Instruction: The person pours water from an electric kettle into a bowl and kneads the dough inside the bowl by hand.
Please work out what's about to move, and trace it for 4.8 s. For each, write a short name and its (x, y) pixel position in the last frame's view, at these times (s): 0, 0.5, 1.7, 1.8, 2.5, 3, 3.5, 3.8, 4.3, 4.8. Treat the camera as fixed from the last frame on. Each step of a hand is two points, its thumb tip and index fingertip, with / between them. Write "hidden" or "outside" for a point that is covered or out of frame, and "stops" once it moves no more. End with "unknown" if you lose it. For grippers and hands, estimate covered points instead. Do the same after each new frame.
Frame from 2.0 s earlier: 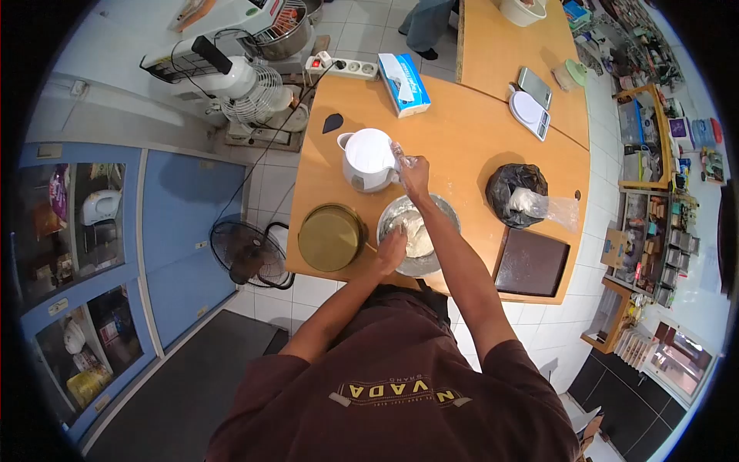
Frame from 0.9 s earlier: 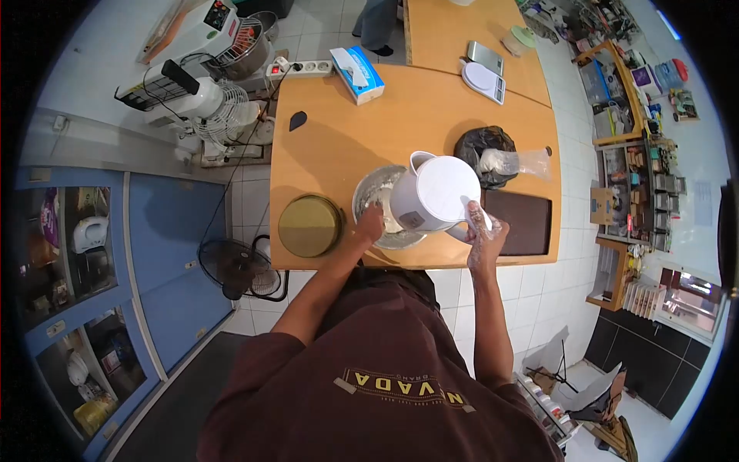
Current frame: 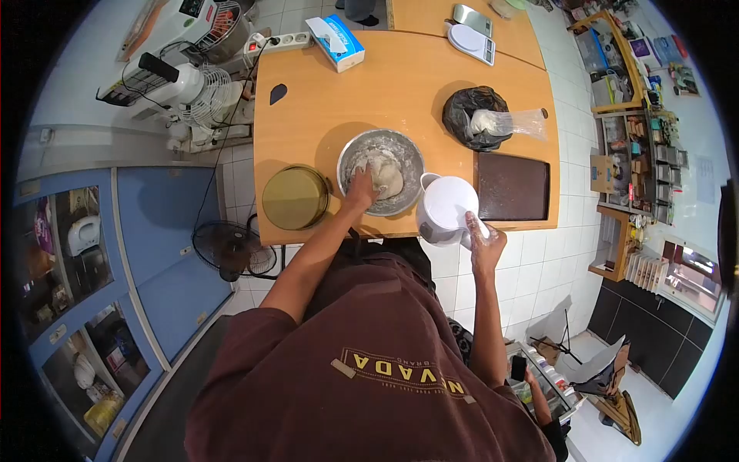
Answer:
white electric kettle: (447, 209) (444, 210) (447, 207) (446, 206) (450, 206) (448, 207) (450, 205) (461, 198) (488, 161) (448, 118)
left hand: (379, 192)/(366, 161) (388, 191)/(361, 164) (388, 189)/(354, 172) (389, 189)/(355, 171) (387, 190)/(355, 172) (388, 191)/(355, 171) (388, 190)/(354, 171) (385, 189)/(358, 164) (380, 182)/(377, 154) (378, 181)/(385, 158)
right hand: (467, 216)/(468, 223) (458, 212)/(465, 222) (460, 202)/(467, 218) (460, 201)/(468, 217) (463, 199)/(471, 216) (461, 199)/(472, 215) (471, 201)/(469, 216) (494, 201)/(484, 218) (528, 172)/(514, 188) (487, 120)/(478, 141)

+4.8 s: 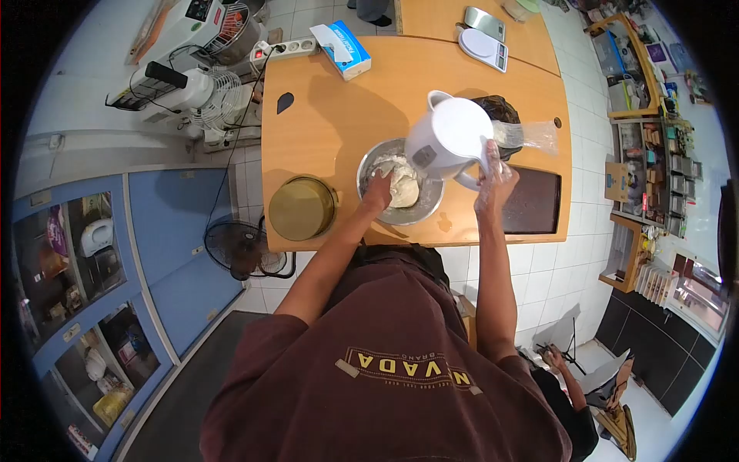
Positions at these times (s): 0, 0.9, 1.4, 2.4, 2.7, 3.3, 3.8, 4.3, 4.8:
white electric kettle: (450, 137) (329, 115) (332, 118) stops
steel mixing bowl: (400, 181) (400, 181) (400, 181) (400, 181) (390, 193) stops
left hand: (383, 193)/(391, 170) (386, 199)/(390, 176) (384, 199)/(387, 174) (391, 209)/(375, 175) (395, 215)/(403, 183) (394, 202)/(364, 180) (388, 214)/(390, 188) (395, 196)/(388, 176) (387, 211)/(386, 179)
right hand: (489, 144)/(480, 164) (343, 105)/(350, 108) (348, 107)/(353, 117) (435, 169)/(446, 162) (428, 201)/(429, 194) stops

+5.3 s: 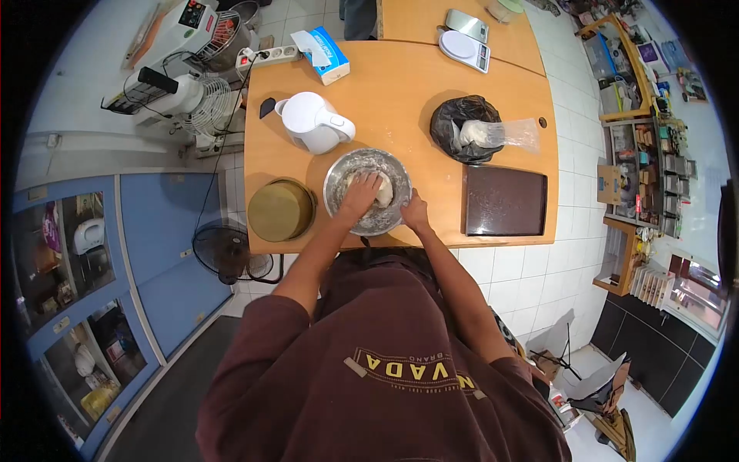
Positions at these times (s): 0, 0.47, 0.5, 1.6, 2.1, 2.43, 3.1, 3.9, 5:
lump of dough: (375, 189) (372, 196) (372, 197) (374, 187) (371, 187) (370, 194) (369, 200) (377, 175) (375, 191)
left hand: (371, 193)/(379, 176) (370, 208)/(359, 181) (370, 209)/(359, 181) (376, 191)/(374, 173) (367, 200)/(368, 172) (364, 210)/(380, 179) (370, 211)/(378, 192) (384, 175)/(365, 159) (382, 206)/(396, 188)

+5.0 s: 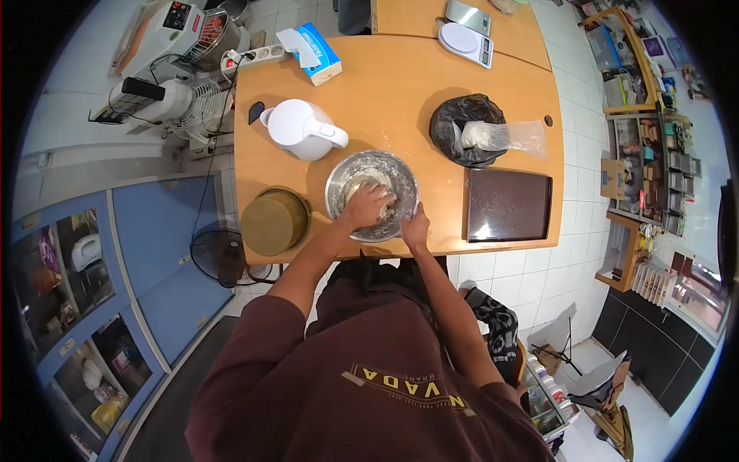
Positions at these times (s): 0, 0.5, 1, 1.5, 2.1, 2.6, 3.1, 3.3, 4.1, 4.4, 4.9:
steel mixing bowl: (372, 195) (372, 196) (374, 192) (374, 192) (374, 192) (379, 193) (379, 195) (380, 195) (385, 193) stops
lump of dough: (372, 201) (374, 190) (372, 195) (369, 204) (375, 191) (379, 187) (379, 192) (380, 195) (379, 204) (388, 203) (394, 188)
left hand: (379, 216)/(393, 197) (393, 188)/(388, 174) (369, 211)/(379, 190) (370, 226)/(387, 203) (392, 193)/(387, 176) (380, 189)/(364, 168) (375, 210)/(396, 180) (376, 210)/(397, 179) (369, 211)/(389, 190) (378, 214)/(397, 191) (391, 190)/(394, 174)
right hand: (403, 215)/(412, 205) (403, 215)/(411, 204) (406, 214)/(415, 202) (404, 212)/(414, 201) (406, 215)/(414, 203) (417, 207)/(422, 193) (412, 218)/(417, 209) (413, 219)/(417, 210) (417, 212)/(424, 203) stops

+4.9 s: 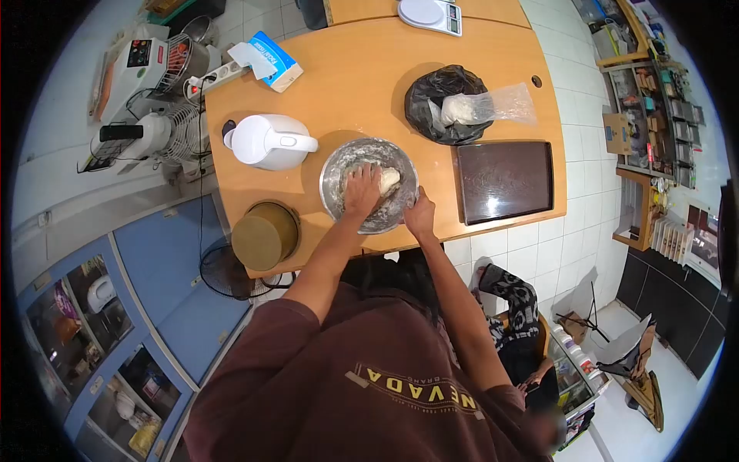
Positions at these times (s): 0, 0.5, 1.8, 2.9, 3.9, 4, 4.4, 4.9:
lump of dough: (378, 181) (366, 172) (363, 195) (369, 174) (373, 196) (372, 196) (365, 207) (369, 199)
left hand: (375, 184)/(375, 166) (366, 171)/(346, 155) (358, 209)/(380, 177) (382, 175)/(364, 157) (364, 205)/(386, 178) (360, 204)/(383, 178) (363, 221)/(379, 188) (375, 215)/(381, 192)
right hand: (406, 203)/(411, 193) (410, 204)/(414, 194) (405, 201)/(413, 191) (409, 199)/(413, 186) (413, 193)/(421, 179) stops

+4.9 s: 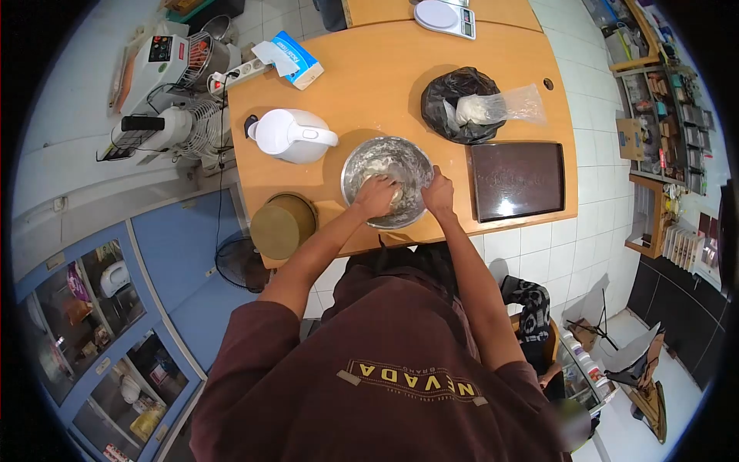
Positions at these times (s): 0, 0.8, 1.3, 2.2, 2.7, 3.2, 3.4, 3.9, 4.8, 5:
lump of dough: (386, 193) (389, 173) (390, 191) (388, 174) (386, 194) (386, 188) (388, 178) (401, 175) (394, 194) (386, 199)
left hand: (391, 209)/(397, 187) (396, 175)/(377, 155) (399, 201)/(401, 172) (408, 172)/(399, 160) (389, 207)/(399, 181) (393, 203)/(401, 179) (400, 194)/(405, 168) (402, 173)/(391, 153) (391, 207)/(410, 182) (382, 212)/(402, 185)
right hand: (425, 187)/(433, 172) (429, 188)/(436, 175) (430, 187)/(435, 173) (429, 188)/(435, 171) (425, 183)/(434, 168) (426, 188)/(434, 172) (427, 188)/(434, 172) (423, 203)/(428, 194) (423, 199)/(430, 186) (423, 197)/(428, 185)

